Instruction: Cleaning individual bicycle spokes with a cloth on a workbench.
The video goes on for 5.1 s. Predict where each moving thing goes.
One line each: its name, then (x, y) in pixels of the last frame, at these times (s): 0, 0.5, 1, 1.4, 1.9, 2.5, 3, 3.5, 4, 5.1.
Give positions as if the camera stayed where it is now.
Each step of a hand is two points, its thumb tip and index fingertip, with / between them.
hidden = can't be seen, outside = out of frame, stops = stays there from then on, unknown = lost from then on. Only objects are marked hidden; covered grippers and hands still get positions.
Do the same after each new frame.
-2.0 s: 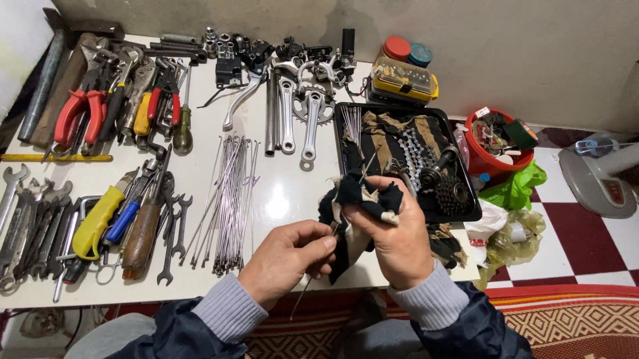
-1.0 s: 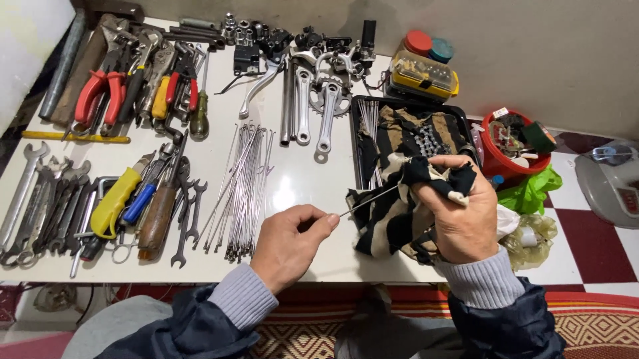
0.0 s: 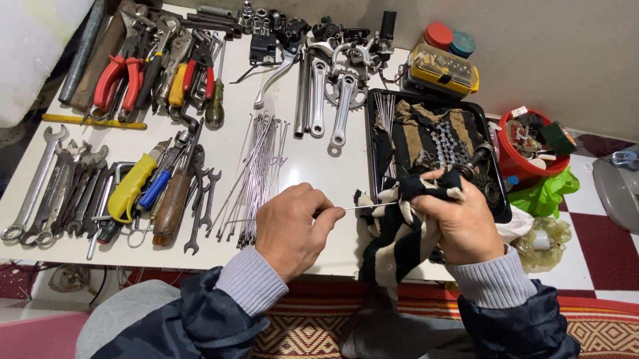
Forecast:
thin silver bicycle spoke: (334, 209) (347, 213) (342, 202) (339, 214) (333, 211) (334, 216) (333, 196) (370, 203) (397, 181) (374, 178)
black and cream striped cloth: (404, 221) (405, 218) (410, 218) (401, 223) (397, 231) (398, 232) (406, 216) (391, 217) (377, 223) (386, 216)
left hand: (340, 213)/(328, 217) (338, 209)/(329, 224) (327, 204)/(319, 219) (331, 215)/(324, 228) (334, 213)/(318, 217) (333, 216)/(321, 224) (327, 198)/(322, 210) (343, 217)/(346, 226) (344, 225)/(351, 211) (366, 208)/(357, 204)
right hand: (407, 202)/(418, 177) (403, 202)/(422, 174) (419, 197)/(433, 173) (404, 209)/(403, 185) (409, 203)/(415, 183) (401, 220)/(399, 203) (424, 189)/(425, 179) (411, 184)/(410, 176) (380, 211)/(388, 202) (384, 203)/(387, 183)

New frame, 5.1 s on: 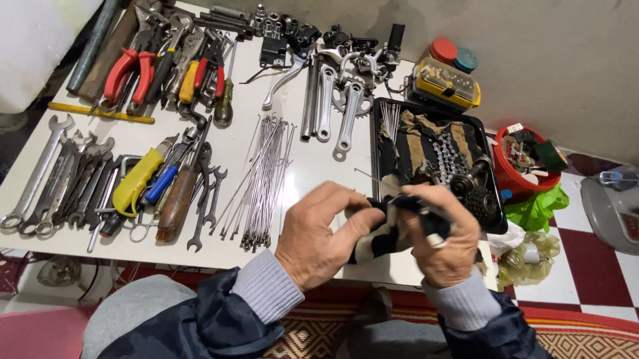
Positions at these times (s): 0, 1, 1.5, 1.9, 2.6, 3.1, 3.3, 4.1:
thin silver bicycle spoke: (384, 183) (401, 187) (407, 214) (405, 184) (402, 202) (391, 201) (385, 208) (381, 200)
black and cream striped cloth: (394, 221) (385, 221) (427, 199) (388, 219) (413, 208) (413, 203) (408, 210) (404, 209)
left hand: (380, 212)/(370, 207) (374, 245)/(380, 249) (362, 268)/(378, 264) (360, 241)/(378, 234) (352, 239)/(362, 240) (337, 230)/(346, 226) (338, 230)/(346, 228) (329, 233)/(340, 237)
right hand: (393, 209)/(397, 189) (393, 207)/(401, 198) (455, 169)/(452, 164) (391, 205)/(395, 203) (433, 186)/(453, 182) (432, 185)/(443, 164) (435, 193)/(445, 176) (437, 184)/(449, 173)

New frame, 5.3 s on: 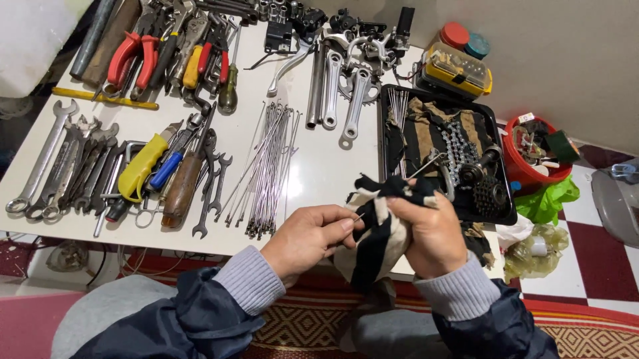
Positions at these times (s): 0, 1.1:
thin silver bicycle spoke: (367, 211) (295, 173)
black and cream striped cloth: (382, 227) (403, 222)
left hand: (351, 222)/(363, 220) (294, 183)/(293, 182)
right hand: (381, 203)/(391, 191) (409, 199)/(414, 176)

